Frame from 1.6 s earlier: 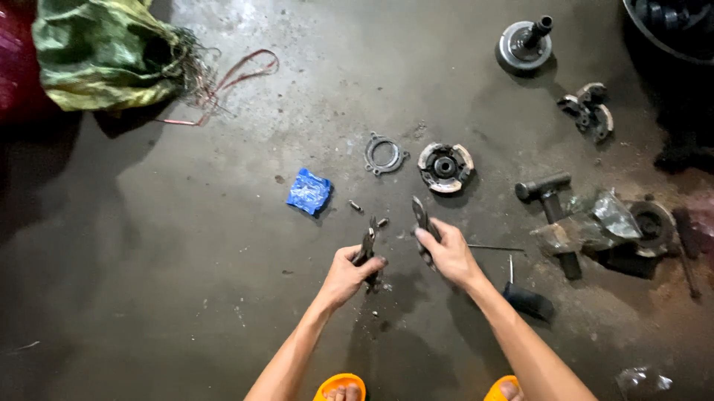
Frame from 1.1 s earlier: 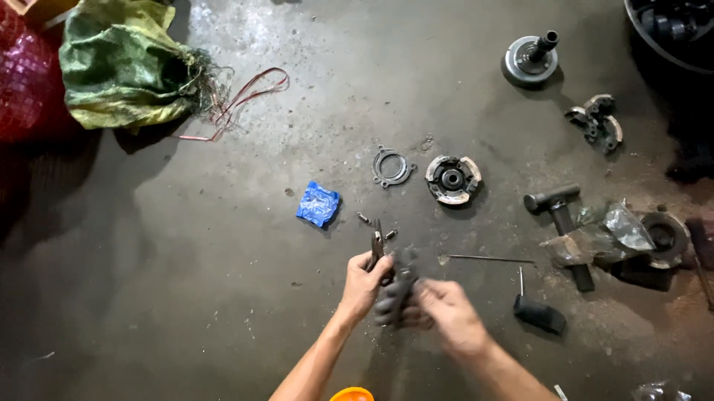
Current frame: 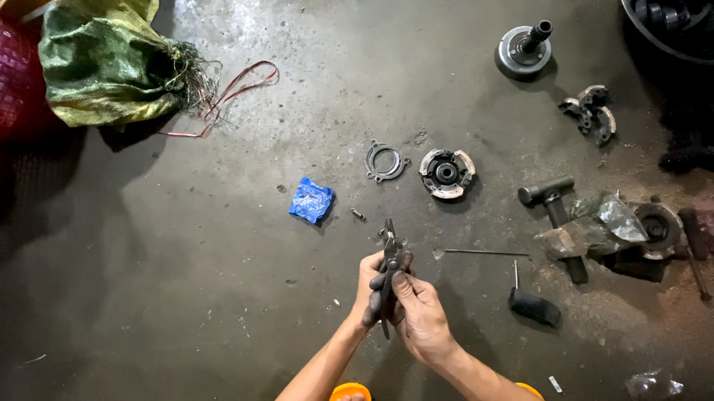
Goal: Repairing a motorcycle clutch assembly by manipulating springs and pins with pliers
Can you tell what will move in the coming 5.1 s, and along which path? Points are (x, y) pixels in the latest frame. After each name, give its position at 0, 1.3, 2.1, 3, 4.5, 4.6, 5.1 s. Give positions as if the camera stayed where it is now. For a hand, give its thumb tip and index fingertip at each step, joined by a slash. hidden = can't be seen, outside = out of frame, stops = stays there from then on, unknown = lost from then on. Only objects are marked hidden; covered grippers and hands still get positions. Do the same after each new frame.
needle-nose pliers: (390, 236) (388, 251) (383, 262) (393, 230) (388, 227) (391, 227) (382, 228)
dark slip-joint pliers: (392, 265) (405, 261) (418, 275) (403, 252) (446, 228) stops
small metal clutch spring: (390, 235) (397, 236) (402, 251) (401, 214) (410, 238) (416, 240) (421, 238)
left hand: (410, 272)/(406, 268) (399, 261)/(397, 279) (392, 278)/(370, 292) (403, 241)/(400, 254) (406, 249)/(403, 238) (408, 251)/(405, 243) (391, 242)/(398, 231)
right hand: (398, 276)/(374, 283) (413, 260)/(408, 296) (418, 269)/(427, 308) (413, 243)/(399, 272) (428, 244)/(431, 243) stops

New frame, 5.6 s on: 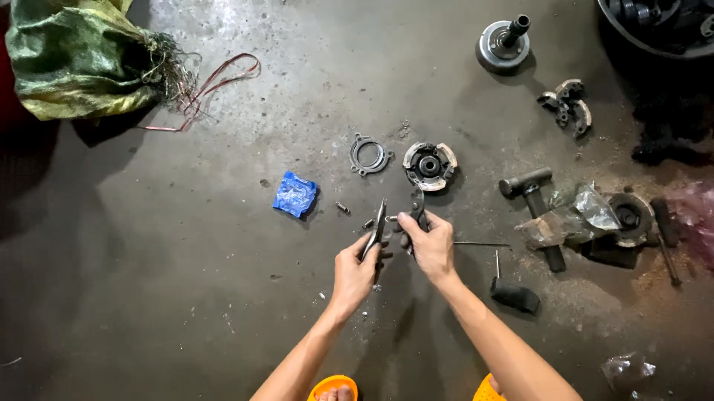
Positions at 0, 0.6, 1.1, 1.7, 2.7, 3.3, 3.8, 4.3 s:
needle-nose pliers: (376, 232) (380, 236) (365, 232) (374, 217) (379, 239) (371, 251) (363, 266) (369, 213)
dark slip-joint pliers: (418, 213) (419, 211) (429, 221) (373, 250) (391, 251) (401, 256) (403, 272) (401, 252)
small metal clutch spring: (392, 218) (394, 215) (379, 213) (375, 214) (386, 224) (386, 236) (385, 255) (375, 204)
left hand: (376, 248)/(379, 235) (378, 251)/(380, 233) (376, 244)/(374, 256) (379, 249)/(384, 248) (386, 254)/(386, 270) (377, 266)/(364, 283) (368, 284)/(355, 297) (374, 224)/(373, 235)
right hand: (403, 216)/(404, 229) (403, 215)/(402, 225) (423, 224)/(415, 238) (383, 251)/(356, 261) (399, 244)/(389, 278) (404, 250)/(407, 288) (408, 269)/(419, 303) (400, 230)/(393, 246)

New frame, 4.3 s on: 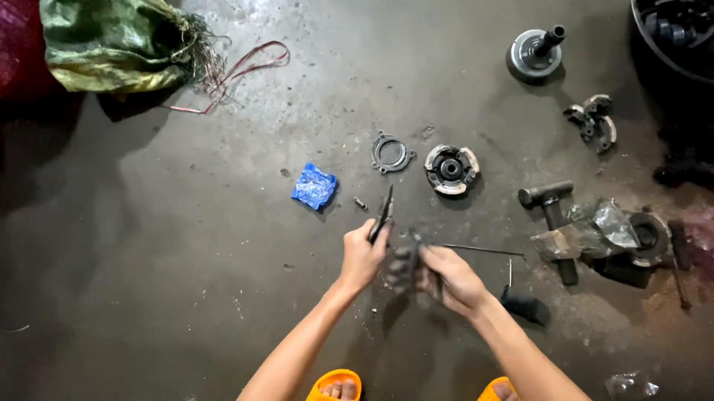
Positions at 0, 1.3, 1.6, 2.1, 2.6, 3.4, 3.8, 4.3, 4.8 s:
needle-nose pliers: (382, 217) (374, 219) (371, 216) (343, 234) (358, 240) (376, 245) (365, 242) (370, 219) (376, 220)
dark slip-joint pliers: (414, 258) (417, 227) (415, 226) (400, 210) (399, 218) (402, 220) (414, 236) (368, 254) (376, 246)
small metal clutch spring: (389, 208) (397, 230) (394, 230) (396, 212) (399, 196) stops
left hand: (386, 229)/(385, 239) (395, 236)/(391, 228) (389, 234)/(386, 229) (348, 245)/(345, 241) (359, 255)/(358, 242) (378, 260)/(377, 257) (380, 248)/(374, 266) (381, 242)/(381, 252) (384, 251)/(389, 254)
right hand: (414, 236)/(406, 252) (403, 239)/(414, 243) (398, 240)/(414, 247) (399, 219)/(400, 214) (395, 230)/(398, 239) (394, 232)/(398, 246) (412, 244)/(417, 262) (378, 263)/(353, 270) (383, 253)/(360, 261)

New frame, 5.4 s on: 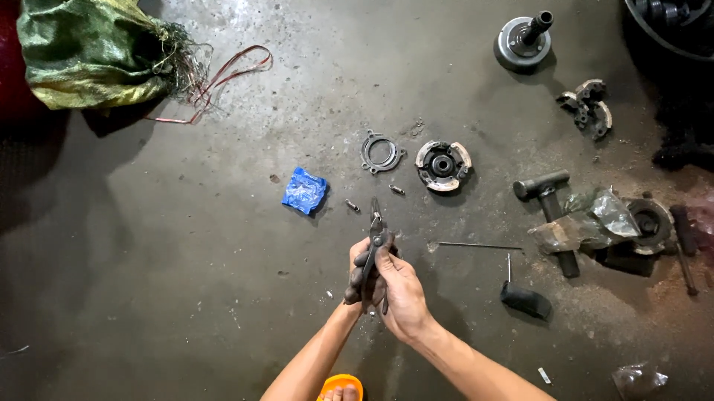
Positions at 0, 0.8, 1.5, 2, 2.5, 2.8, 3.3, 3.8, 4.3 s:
needle-nose pliers: (375, 216) (375, 233) (359, 263) (356, 273) (358, 283) (359, 291) (381, 215) (377, 221) (372, 211)
dark slip-joint pliers: (376, 243) (393, 244) (406, 274) (411, 287) (414, 301) (418, 311) (396, 230) (408, 224) (432, 213)
small metal clutch spring: (376, 216) (386, 219) (391, 254) (394, 272) (395, 288) (398, 300) (401, 192) (383, 219) (407, 217)
left hand: (390, 250)/(392, 250) (392, 245)/(385, 260) (374, 274)/(357, 288) (369, 285)/(354, 298) (367, 296)/(350, 307) (368, 305)/(351, 313) (400, 224)/(391, 242) (394, 235)/(393, 252) (396, 236)/(390, 225)
right hand: (383, 250)/(359, 263) (401, 241)/(387, 275) (410, 272)/(421, 303) (415, 290)/(433, 311) (418, 303)/(441, 317) (423, 316)/(441, 329) (399, 229)/(395, 254) (380, 237)/(391, 235) (414, 224)/(418, 228)

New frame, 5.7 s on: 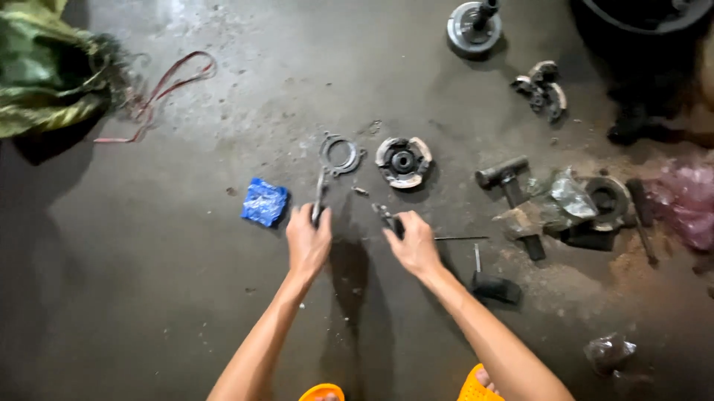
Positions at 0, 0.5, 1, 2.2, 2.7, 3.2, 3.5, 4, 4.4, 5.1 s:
needle-nose pliers: (319, 200) (389, 279) (465, 206) stops
dark slip-joint pliers: (389, 221) (424, 213) (433, 199) (454, 208) stops
small metal clutch spring: (360, 190) (360, 190) hidden (378, 222) (388, 219) (397, 216) (403, 209) hidden hidden hidden
round three-shoe clutch assembly: (403, 162) (403, 162) (403, 162) (403, 162) (403, 162) (403, 162) (389, 179) (384, 180) (383, 185) (371, 203)
thin metal hook rod: (455, 237) (455, 237) (455, 237) (455, 237) (455, 237) (455, 237) (455, 237) (455, 237) (416, 249) (435, 182)
left hand: (330, 214)/(323, 211) (393, 302)/(391, 279) (372, 217)/(354, 176) (380, 234)/(376, 219) (383, 231)/(384, 226) (396, 224)/(394, 221) (398, 218)/(398, 216) (389, 215)/(388, 209) (418, 215)/(389, 177) (392, 254)/(378, 200)
right hand: (390, 234)/(393, 226) (422, 229)/(423, 226) (442, 221)/(443, 208) (390, 225)/(390, 218) (413, 217)/(410, 212) (432, 220)/(430, 216) (427, 215)/(425, 209) (408, 213)/(420, 197) (444, 274)/(440, 260) (449, 206)/(444, 200)

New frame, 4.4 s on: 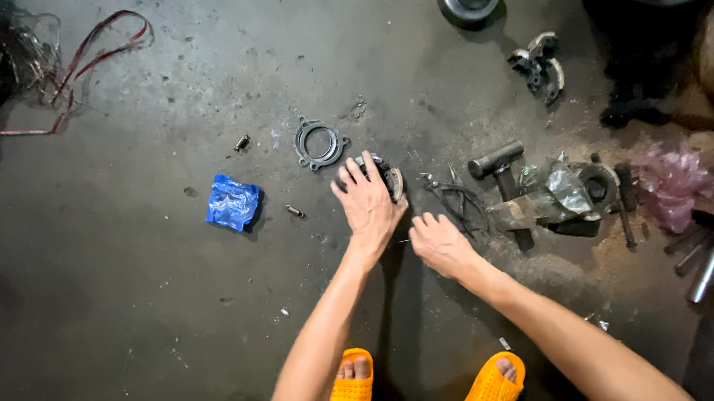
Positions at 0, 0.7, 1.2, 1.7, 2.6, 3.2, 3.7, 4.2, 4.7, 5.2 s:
round three-shoe clutch assembly: (376, 182) (366, 206) (375, 201) (378, 199) (362, 198) (355, 220) (362, 205) (380, 210) (378, 205) (373, 206)
thin metal hook rod: (406, 239) (441, 185) (375, 201) (371, 207) (345, 197) hidden hidden hidden (399, 185) (378, 184)
left hand: (400, 193)/(367, 153) (375, 238)/(356, 180) (372, 220)/(355, 182) (370, 215)/(359, 183) (365, 214)/(358, 197) (356, 201)/(356, 193) (367, 213)/(359, 197) (372, 235)/(351, 211) (366, 205)/(358, 193) (368, 207)/(361, 189)
right hand: (425, 248)/(421, 235) (440, 188)/(434, 182) (398, 207)/(404, 209) (389, 221)/(387, 220) (374, 218)/(383, 221) (362, 202)/(370, 207) (354, 173)/(359, 179) (416, 196)/(414, 198) (406, 188)/(408, 187) (396, 180)/(399, 185)

